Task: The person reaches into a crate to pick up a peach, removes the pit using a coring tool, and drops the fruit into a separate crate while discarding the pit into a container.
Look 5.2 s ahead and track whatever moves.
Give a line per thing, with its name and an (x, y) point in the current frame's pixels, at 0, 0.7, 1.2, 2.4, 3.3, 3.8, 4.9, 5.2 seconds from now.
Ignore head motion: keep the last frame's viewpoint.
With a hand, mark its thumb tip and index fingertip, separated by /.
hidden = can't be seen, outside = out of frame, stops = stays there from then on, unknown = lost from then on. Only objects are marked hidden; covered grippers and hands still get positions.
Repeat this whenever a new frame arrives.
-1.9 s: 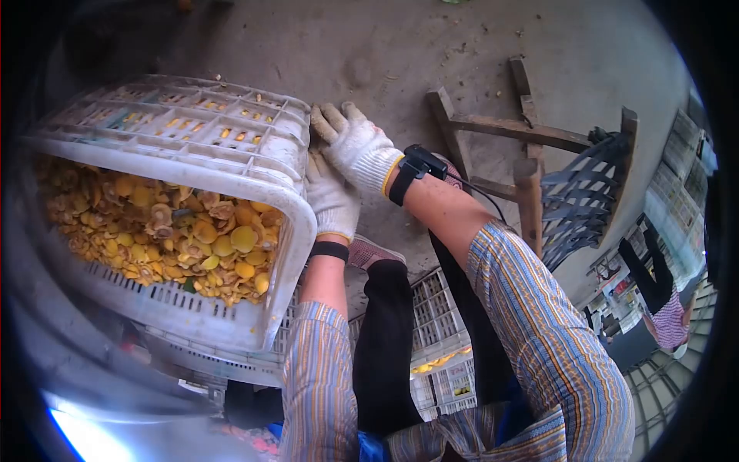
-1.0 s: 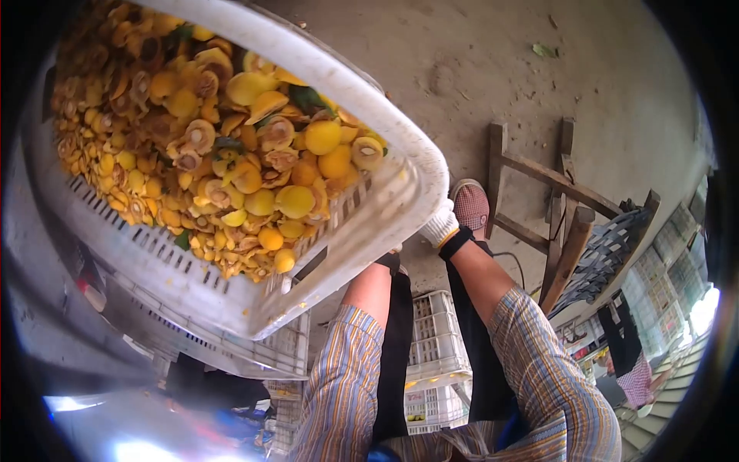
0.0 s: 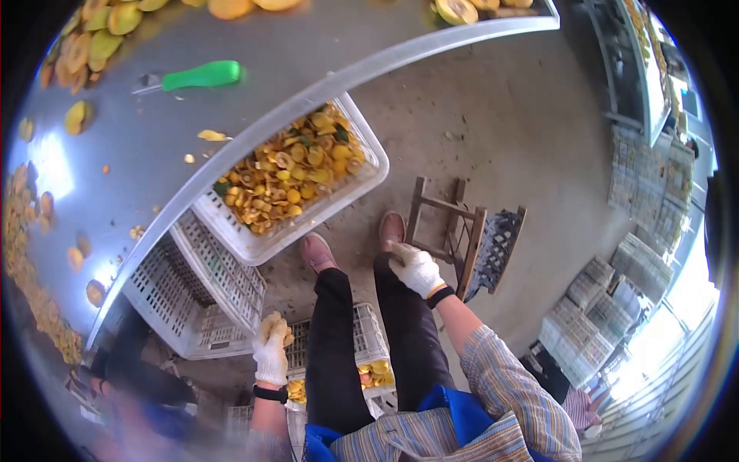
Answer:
wooden folding stool with woven seat: (473, 240) (473, 240) (461, 244) (320, 319) (452, 252) (377, 279) hidden hidden
white perforated plastic crate: (196, 295) (196, 295) (196, 295) (196, 295) (196, 295) (196, 295) (183, 307) (197, 318)
left hand: (278, 323)/(277, 315) (404, 283)/(395, 264) (449, 248)/(432, 224) (165, 233)/(157, 217) (166, 237)/(154, 219) (163, 232)/(153, 225) (255, 338)/(242, 339) (277, 338)/(273, 337)
right hand: (393, 262)/(390, 243) (393, 324)/(396, 320) (422, 332)/(421, 320) (339, 262)/(331, 219) (440, 281)/(439, 276) (364, 284)/(360, 273) (433, 248)/(407, 200) (417, 266)/(393, 223)

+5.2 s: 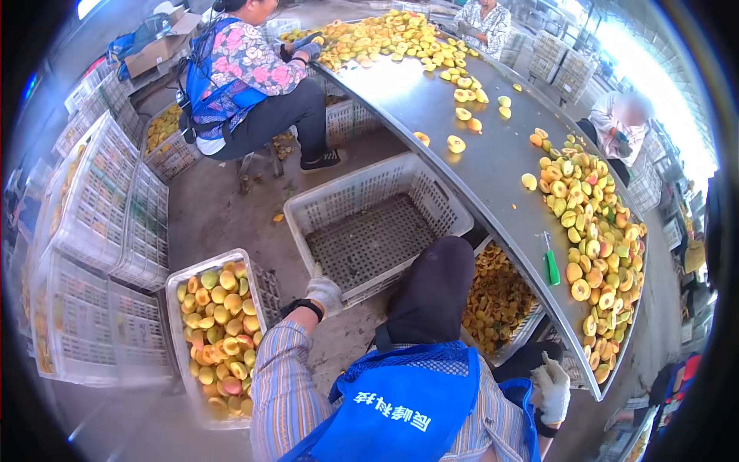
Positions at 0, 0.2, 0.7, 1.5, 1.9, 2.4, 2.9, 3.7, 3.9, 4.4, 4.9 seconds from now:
green-handled coring tool: (551, 261) (551, 261) (551, 261) (549, 251) (634, 316) (625, 304) (617, 318) (598, 345) (599, 349) (599, 342) (603, 342)
white perforated plastic crate: (375, 231) (363, 235) (342, 240) stops
left hand: (336, 305)/(327, 299) (327, 313)/(322, 306) (321, 326)/(311, 316) (566, 244)/(567, 237) (592, 227)/(593, 217) (616, 260)/(610, 241) (595, 270)/(596, 252) (554, 188)/(556, 182) (556, 217)/(559, 206) (586, 264)/(591, 266) (567, 230)/(567, 196)
right hand: (542, 368)/(545, 355) (537, 376)/(541, 362) (555, 400)/(559, 391) (556, 265)/(554, 258) (635, 317)/(638, 314) (627, 308)/(626, 306) (611, 302)/(612, 294) (598, 347)/(608, 338) stops

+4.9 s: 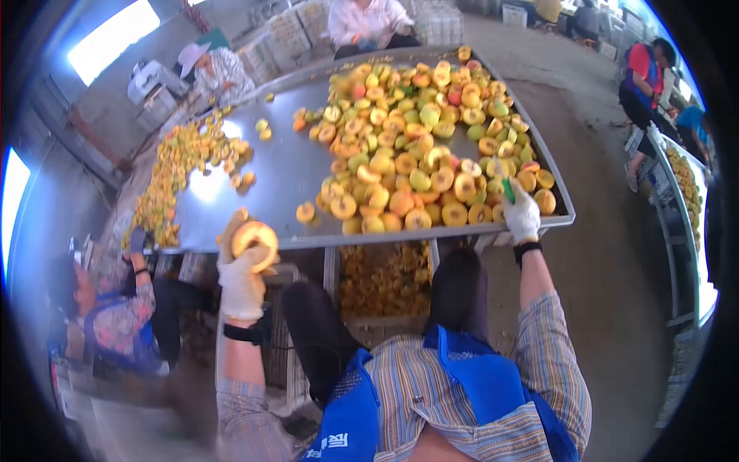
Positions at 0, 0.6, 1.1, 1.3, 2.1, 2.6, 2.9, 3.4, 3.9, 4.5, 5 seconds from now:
green-handled coring tool: (507, 186) (352, 278) (331, 285) (341, 285) (372, 309) (365, 304) (393, 297) (381, 299) (376, 274) (369, 293) (376, 302)
large orange peach half: (254, 245) (295, 280) (345, 279) (367, 275) (382, 278) (360, 259) (276, 298) (275, 305) stops
pale yellow peach half: hidden hidden hidden hidden hidden hidden hidden hidden (316, 241) (339, 282) (344, 291)
left hand: (259, 248)/(246, 220) (230, 283)/(252, 274) (278, 261)/(301, 257) (297, 260)/(318, 253) (337, 272)/(352, 264) (310, 250)/(332, 249) (241, 287)/(250, 287) (357, 224)/(346, 215) (291, 228)/(315, 221) (318, 272)/(337, 263) (317, 268)/(345, 272)
right hand: (505, 195)/(511, 182) (342, 296)/(345, 275) (335, 294)/(329, 267) (346, 296)/(343, 267) (369, 327)/(375, 323) (362, 322)/(363, 315) (398, 305)/(406, 301) (386, 304)/(392, 299) (371, 286)/(373, 271) (367, 301)/(367, 286) (373, 307)/(375, 298)

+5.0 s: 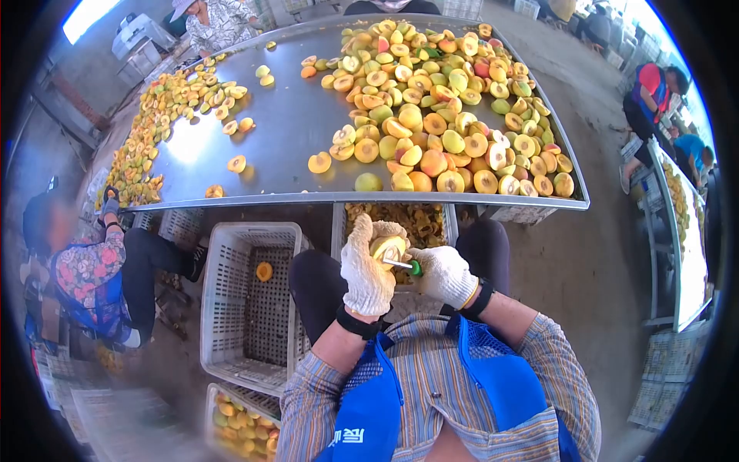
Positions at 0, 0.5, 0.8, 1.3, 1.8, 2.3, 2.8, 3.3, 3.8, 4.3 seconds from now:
green-handled coring tool: (410, 267) (410, 263) (404, 268) (399, 279) (396, 258) (385, 248) (392, 266) (414, 253) (412, 247) (414, 242)
pale yellow peach half: (388, 251) (393, 248) (387, 247) (392, 256) (359, 232) (357, 232) (379, 239) hidden hidden hidden
green-skinned peach half: (368, 182) (368, 182) (368, 182) (368, 182) (368, 182) (368, 182) (368, 182) (368, 182) (372, 176) (379, 217)
left hand: (356, 221)/(388, 228) (370, 203)/(398, 231) (339, 210)/(381, 224) (355, 207)/(389, 246) (315, 206)/(357, 209) (309, 206)/(351, 211) (336, 202)/(378, 217) (288, 207)/(282, 228) (382, 182)/(361, 168) (351, 197)/(386, 194)
right hand: (407, 272)/(408, 262) (406, 265)/(410, 258) (400, 280)/(399, 276) (387, 291)/(384, 274) (392, 272)/(394, 271) (378, 256)/(375, 241) (385, 282)/(392, 286) (418, 259)/(423, 257) (416, 256)/(418, 248) (407, 252)/(406, 229)

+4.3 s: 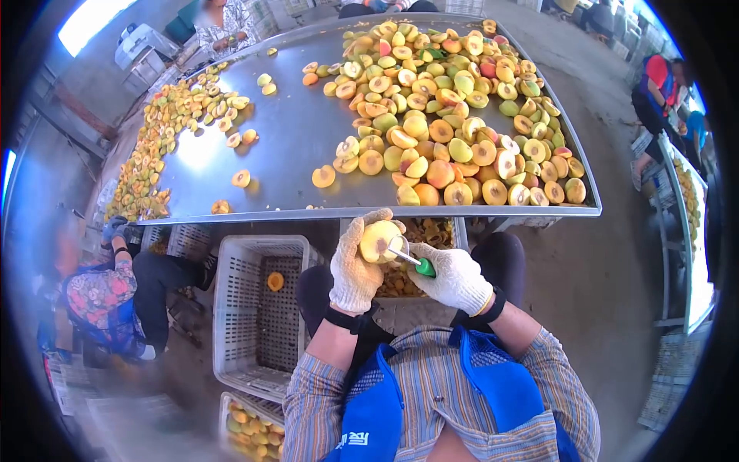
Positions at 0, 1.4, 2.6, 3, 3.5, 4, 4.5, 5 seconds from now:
green-handled coring tool: (418, 263) (436, 264) (420, 285) (415, 292) (418, 297) (414, 290) stops
green-skinned peach half: (381, 241) (378, 265) (400, 274) (398, 275) (407, 281) (406, 271) stops
left hand: (351, 222)/(388, 216) (368, 250)/(385, 246) (383, 255)/(396, 247) (380, 250)/(401, 250) (398, 248)/(416, 263) (402, 240)/(414, 254) (385, 238)/(407, 256) (392, 231)/(412, 254)
right hand: (412, 274)/(410, 249) (424, 277)/(423, 261) (420, 289)/(418, 284) (407, 301)/(413, 297) (416, 310)/(418, 304) (414, 297)/(416, 293) (409, 312)/(412, 307) (414, 299)/(416, 298)

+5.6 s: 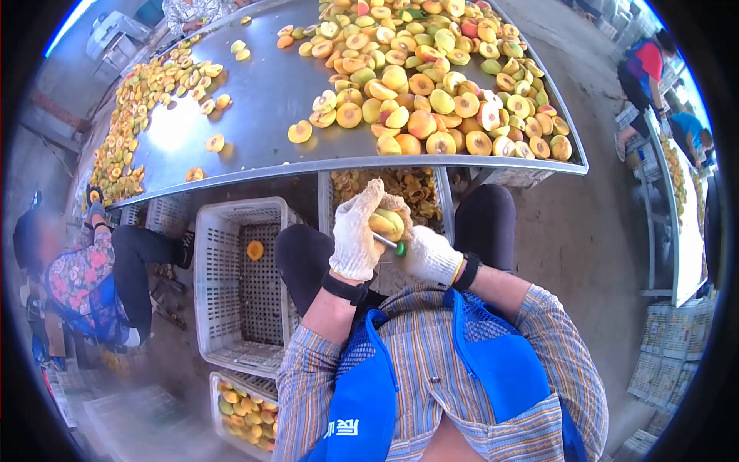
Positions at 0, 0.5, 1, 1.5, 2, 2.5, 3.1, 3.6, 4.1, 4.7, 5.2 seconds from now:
green-handled coring tool: (394, 246) (394, 265) (411, 211) (417, 205) (408, 214) (386, 203) (396, 240) (389, 256) (402, 232) (410, 212) (405, 213)
green-skinned peach half: (387, 224) (383, 244) (269, 232) (252, 256) (247, 232) stops
yellow peach half: (300, 132) (300, 132) (300, 132) (300, 132) (306, 131) (337, 170) (377, 218) (376, 220) (310, 241) (265, 255) (265, 255)
yellow-orange peach half: (388, 146) (388, 146) (388, 146) (388, 146) (388, 146) (388, 146) (388, 146) (388, 146) (388, 146) (341, 161) (372, 207)
left hand: (367, 184)/(390, 202) (372, 200)/(391, 242) (231, 215)/(256, 212) (211, 249)/(231, 238) (306, 127)/(299, 111) (298, 150)/(341, 145) (332, 182)/(384, 193) (341, 169)/(384, 207) (366, 152)/(342, 140) (319, 142)/(347, 139) (359, 211)/(370, 182)
right hand: (390, 263)/(388, 246) (379, 273)/(366, 252) (416, 219)/(424, 214) (418, 217)/(430, 214) (410, 221)/(416, 213) (379, 216)/(380, 197) (391, 253)/(397, 243) (384, 296)/(373, 286) (410, 238)/(409, 230) (405, 226)/(404, 211) (390, 187)/(377, 193)

